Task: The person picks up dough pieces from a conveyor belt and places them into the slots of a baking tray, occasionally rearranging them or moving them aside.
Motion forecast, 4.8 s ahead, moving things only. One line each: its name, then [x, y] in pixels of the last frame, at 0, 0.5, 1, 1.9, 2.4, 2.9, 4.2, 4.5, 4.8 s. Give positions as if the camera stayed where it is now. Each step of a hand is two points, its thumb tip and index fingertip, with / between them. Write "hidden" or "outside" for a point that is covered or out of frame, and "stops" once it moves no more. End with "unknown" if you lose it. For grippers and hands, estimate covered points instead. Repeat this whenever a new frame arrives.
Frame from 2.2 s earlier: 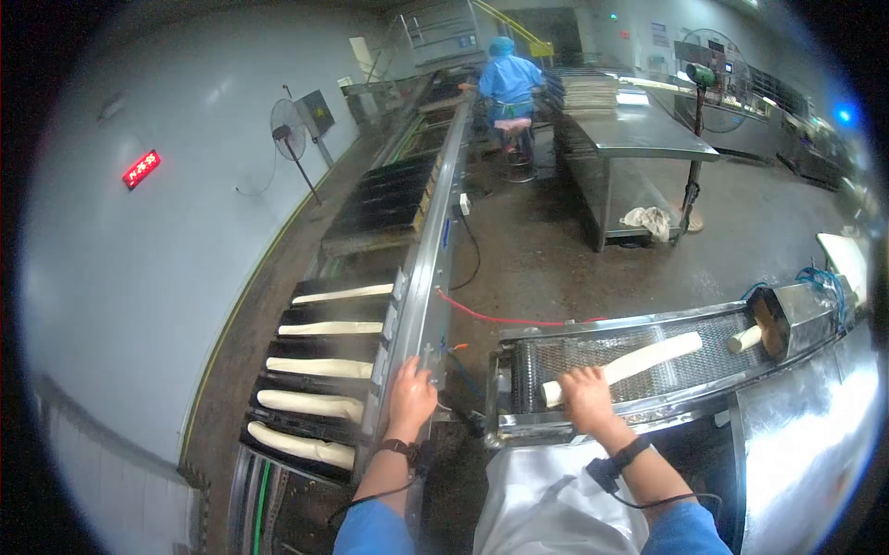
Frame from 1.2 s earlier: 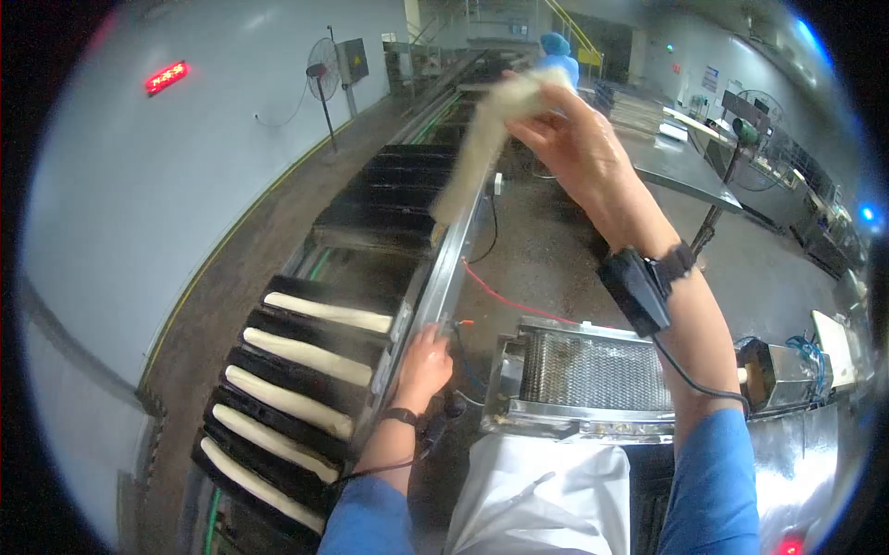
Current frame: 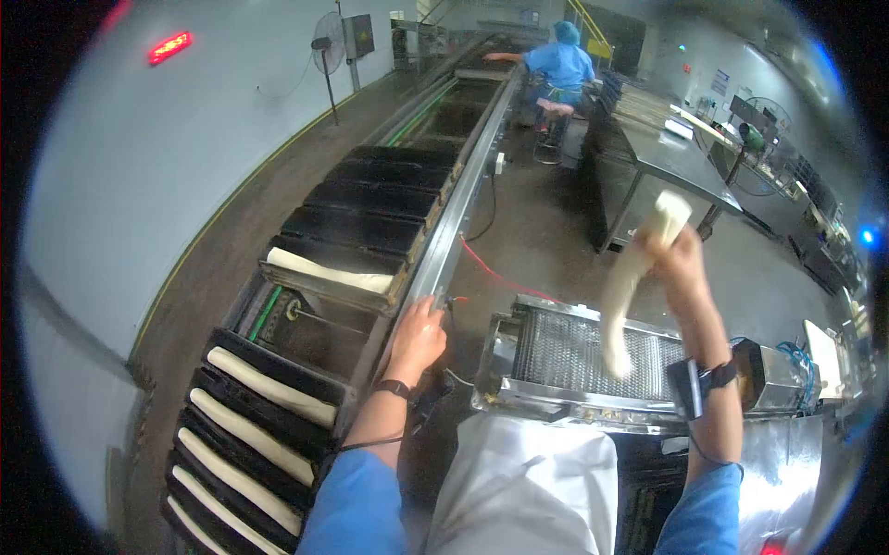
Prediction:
dough log: [628, 277] [383, 217] [383, 217] [292, 330] [288, 312] stops
dough log: hidden [725, 342] [725, 342] [700, 325] [667, 334] [499, 160] [299, 269] stops
dough log: hidden hidden hidden hidden [740, 336] [740, 336] [650, 315] [630, 332] [582, 282]
black slotted baking tray: [364, 219] [364, 219] [364, 219] [312, 307] [322, 301] [332, 283] [326, 287] [315, 287] [311, 285]
left hand: [438, 328]/[439, 313] [446, 307]/[448, 293] [442, 323]/[444, 307] [344, 355]/[312, 315] [391, 314]/[342, 297] [398, 290]/[333, 270] [396, 293]/[376, 285] stops
right hand: [640, 244]/[641, 228] [619, 301]/[626, 258] [683, 363]/[691, 336] [679, 340]/[677, 328] [628, 356]/[630, 339] [593, 164]/[576, 151] [652, 302]/[650, 289] [585, 330]/[587, 305] [568, 251]/[573, 237]

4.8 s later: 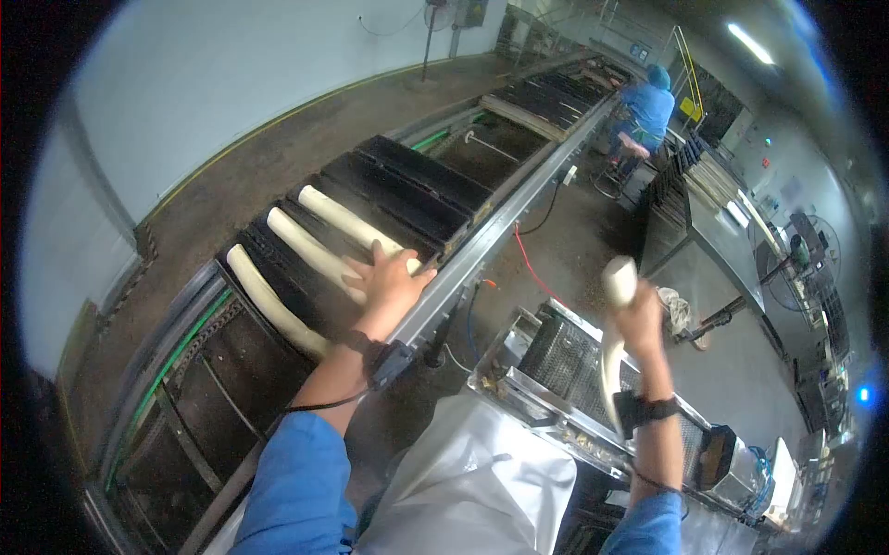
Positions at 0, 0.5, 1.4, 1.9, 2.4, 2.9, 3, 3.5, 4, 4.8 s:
dough log: [613, 340] [429, 191] [429, 191] [429, 191] [327, 308] [283, 327] [268, 332] [311, 489] [311, 489] hidden
dough log: hidden [705, 449] [689, 444] [675, 343] [345, 298] stops
dough log: hidden hidden hidden hidden hidden [715, 451] [715, 451] [715, 451] [715, 451] [690, 418]
black slotted baking tray: [356, 236] [366, 234] [355, 264] [275, 384] [275, 384] [275, 384] [275, 384] [275, 384] [275, 384] hidden
left hand: [432, 275]/[412, 257] [433, 273]/[414, 254] [408, 297]/[391, 278] [388, 317]/[363, 278] [356, 305]/[349, 288] [267, 291]/[246, 282] [279, 307]/[247, 289] [379, 361]/[383, 324] [462, 318]/[473, 298] [466, 316]/[473, 298]
right hand: [614, 305]/[623, 294] [608, 284]/[627, 225] [661, 437]/[667, 424] [719, 327]/[711, 311] [578, 398]/[568, 340] [579, 394]/[575, 372] [583, 400]/[580, 379] [619, 409]/[633, 395] [655, 437]/[674, 417] [636, 411]/[643, 394]

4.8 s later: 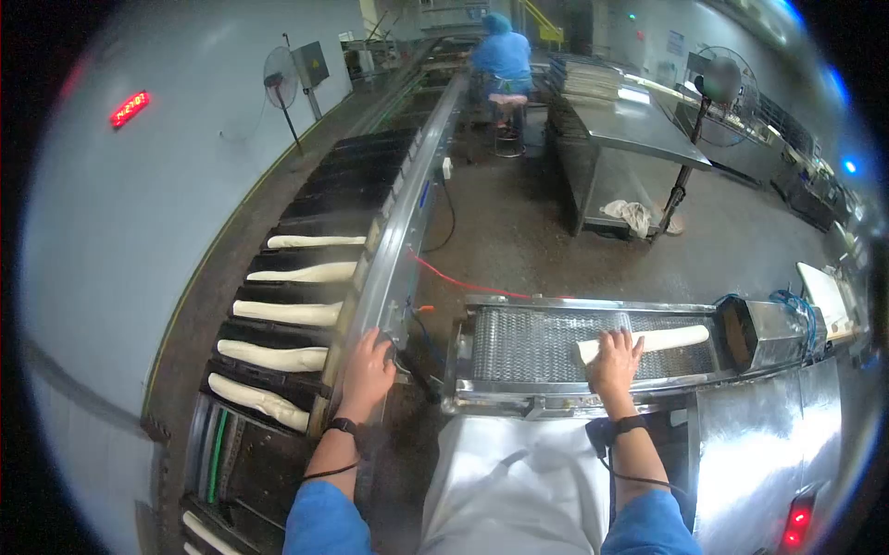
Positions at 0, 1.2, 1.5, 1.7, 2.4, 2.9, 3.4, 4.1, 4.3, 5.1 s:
dough log: [645, 341] [311, 232] [226, 398] stops
dough log: hidden [599, 400] [599, 400] [661, 359] [344, 345] [258, 361] stops
dough log: hidden hidden hidden hidden hidden [689, 354] [689, 354] [689, 354] [674, 341] [624, 351]
black slotted baking tray: [347, 197] [347, 197] [347, 197] [347, 197] [347, 197] [347, 197] [347, 197] [259, 430] [260, 441] [284, 351]
left hand: [387, 362]/[386, 344] [385, 362]/[384, 345] [385, 362]/[384, 345] [384, 362]/[383, 346] [383, 361]/[384, 347] [384, 363]/[384, 347] [341, 377]/[330, 357] [248, 472]/[255, 466] [254, 488]/[266, 486] [289, 391]/[282, 376]
right hand: [605, 353]/[603, 334] [421, 208]/[422, 138] [534, 325]/[523, 280] [625, 356]/[625, 329] [562, 270]/[544, 209] [546, 350]/[559, 310] [621, 359]/[635, 335] [652, 365]/[658, 331] [644, 362]/[649, 328] [585, 357]/[582, 337]

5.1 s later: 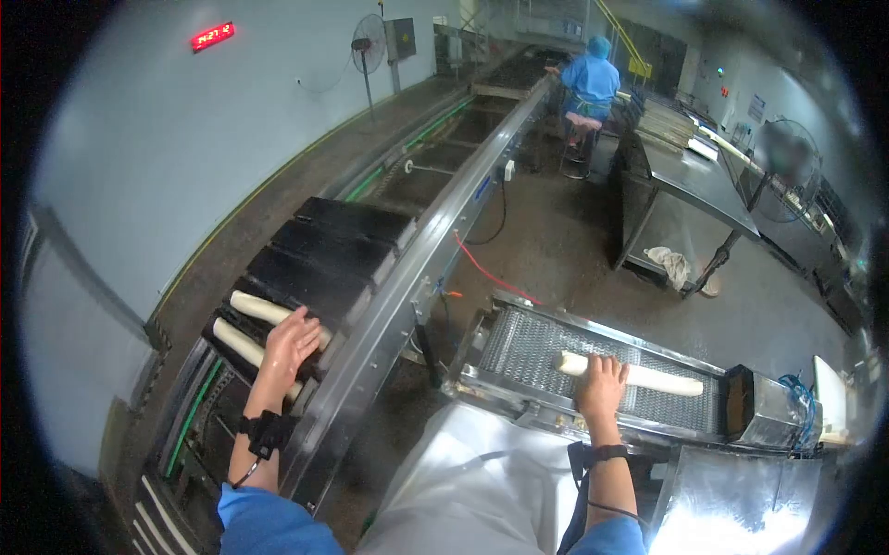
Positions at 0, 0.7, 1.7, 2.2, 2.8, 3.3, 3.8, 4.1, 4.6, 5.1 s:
dough log: [631, 373] [567, 375] [313, 253] [313, 253] [313, 253] [313, 253] [313, 253] [313, 253] [269, 318] [240, 354]
dough log: hidden [704, 408] [704, 408] [651, 389] [310, 230] [310, 230] [310, 230] [310, 230] [310, 230] [245, 317]
dough log: hidden hidden hidden hidden [666, 397] [666, 397] [666, 397] [666, 397] [637, 400] [551, 369]
black slotted baking tray: [313, 289] [304, 257] [297, 256] [289, 261] [285, 262] [312, 262] [313, 275] [193, 450] stops
left hand: [306, 324]/[303, 311] [333, 311]/[323, 336] [324, 303]/[324, 336] [327, 307]/[326, 339] [316, 312]/[323, 341] [312, 318]/[315, 345] [300, 333]/[306, 362] [273, 324]/[289, 330] [315, 331]/[305, 308] [295, 326]/[271, 310]
right hand: [592, 377]/[594, 357] [526, 378]/[542, 364] [594, 362]/[596, 327] [626, 377]/[630, 366] [524, 228]/[542, 190] [648, 388]/[671, 372] [657, 398]/[674, 380] [648, 391]/[662, 371] [620, 392]/[626, 380] [581, 343]/[595, 318]

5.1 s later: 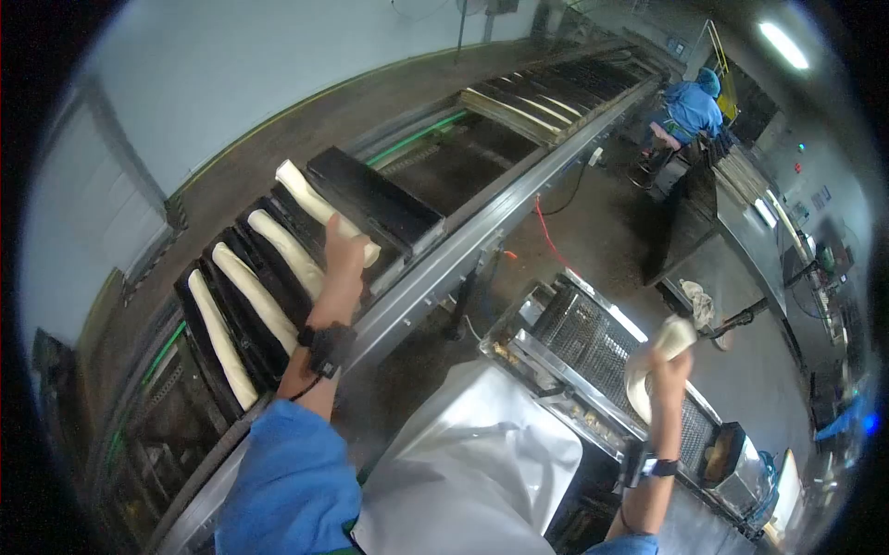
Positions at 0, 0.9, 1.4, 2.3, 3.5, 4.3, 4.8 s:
dough log: [324, 211] [263, 283] [227, 311] [227, 311] hidden hidden hidden
dough log: [653, 364] [301, 257] [263, 288] [218, 351] hidden hidden hidden
dough log: hidden [674, 436] [674, 436] [688, 399] [682, 424] [548, 70] [449, 152]
dough log: hidden hidden hidden hidden [717, 431] [717, 431] [680, 391]
left hand: [363, 238]/[337, 213] [290, 295]/[263, 290] [258, 268]/[254, 272] [460, 288]/[468, 275] [477, 269]/[487, 256] [483, 259]/[488, 252] [483, 257]/[488, 248]
right hand: [647, 347]/[662, 329] [569, 361]/[567, 322] [618, 382]/[627, 359] [616, 386]/[623, 374] [703, 432]/[707, 427] [658, 91]/[655, 76] [637, 372]/[660, 348]

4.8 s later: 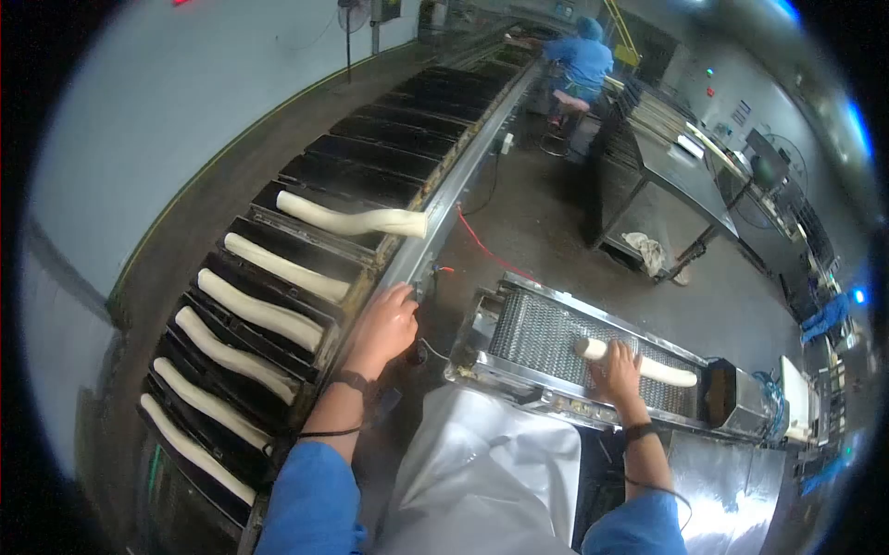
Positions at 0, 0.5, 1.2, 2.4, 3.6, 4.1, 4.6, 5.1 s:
dough log: [351, 221] [351, 221] [351, 221] [200, 424] [278, 309] stops
dough log: [639, 364] [612, 353] [307, 255] stops
dough log: hidden [696, 412] [696, 412] [653, 365] [569, 357] [549, 347] [380, 134] [313, 200]
dough log: hidden hidden hidden hidden [689, 383] [689, 383] [689, 383] [632, 360]
black slotted baking tray: [364, 178] [364, 178] [364, 178] [267, 306] [325, 237] [336, 211] [330, 212] [326, 216]
left hand: [412, 312]/[414, 302] [411, 322]/[412, 312] [400, 334]/[406, 326] [208, 433]/[188, 405] [325, 305]/[287, 293] [387, 276]/[365, 254] stops
right hand: [590, 363]/[606, 335] [575, 334]/[581, 319] [577, 315]/[579, 246] [617, 365]/[620, 344] [510, 365]/[522, 346] [489, 348]/[498, 332] [490, 179]/[498, 117] [581, 358]/[589, 330]

